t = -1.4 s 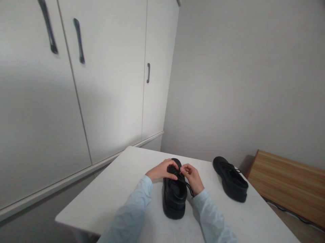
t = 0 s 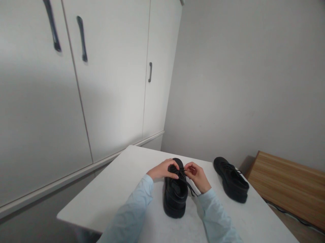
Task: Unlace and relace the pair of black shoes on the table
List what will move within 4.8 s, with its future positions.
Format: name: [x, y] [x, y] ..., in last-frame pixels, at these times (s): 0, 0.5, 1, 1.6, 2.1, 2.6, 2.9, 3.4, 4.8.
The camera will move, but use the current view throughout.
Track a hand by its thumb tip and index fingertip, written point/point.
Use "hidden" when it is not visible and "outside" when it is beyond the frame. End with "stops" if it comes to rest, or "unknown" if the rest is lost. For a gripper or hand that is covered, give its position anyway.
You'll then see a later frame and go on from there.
left hand: [179, 179]/[179, 170] [179, 179]/[179, 171] [179, 179]/[179, 171] [179, 179]/[179, 171] [179, 179]/[179, 171] [179, 179]/[179, 172] [179, 174]/[179, 170] [178, 173]/[176, 172] [179, 169]/[177, 170]
right hand: [184, 172]/[186, 169] [188, 171]/[188, 173] [193, 166]/[193, 172] [187, 173]/[186, 171] [188, 169]/[188, 171] [196, 168]/[196, 165] [190, 174]/[189, 161] [184, 177]/[181, 167] unknown

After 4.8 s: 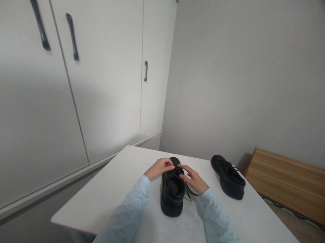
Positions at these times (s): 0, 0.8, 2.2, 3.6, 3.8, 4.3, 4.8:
left hand: [175, 168]/[173, 169] [176, 172]/[174, 166] [171, 161]/[171, 163] [172, 158]/[172, 160] stops

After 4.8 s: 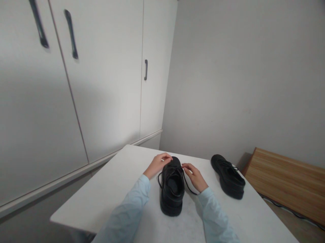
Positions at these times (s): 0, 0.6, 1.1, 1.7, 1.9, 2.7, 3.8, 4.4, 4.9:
left hand: [172, 159]/[173, 161] [175, 169]/[176, 164] [174, 165]/[176, 165] [174, 166]/[176, 166] [174, 166]/[176, 166] [174, 166]/[176, 166] [176, 170]/[177, 164] [173, 169]/[170, 171] [175, 168]/[174, 170]
right hand: [184, 167]/[181, 168] [182, 169]/[180, 171] [180, 169]/[181, 170] [181, 166]/[181, 169] [181, 166]/[182, 168] [181, 170]/[181, 168] [185, 165]/[185, 165] stops

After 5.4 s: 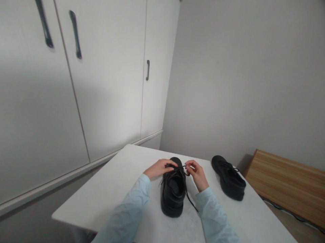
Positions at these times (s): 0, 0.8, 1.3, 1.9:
right hand: [186, 166]/[186, 165] [185, 175]/[186, 173] [191, 171]/[192, 172] [195, 165]/[196, 167]

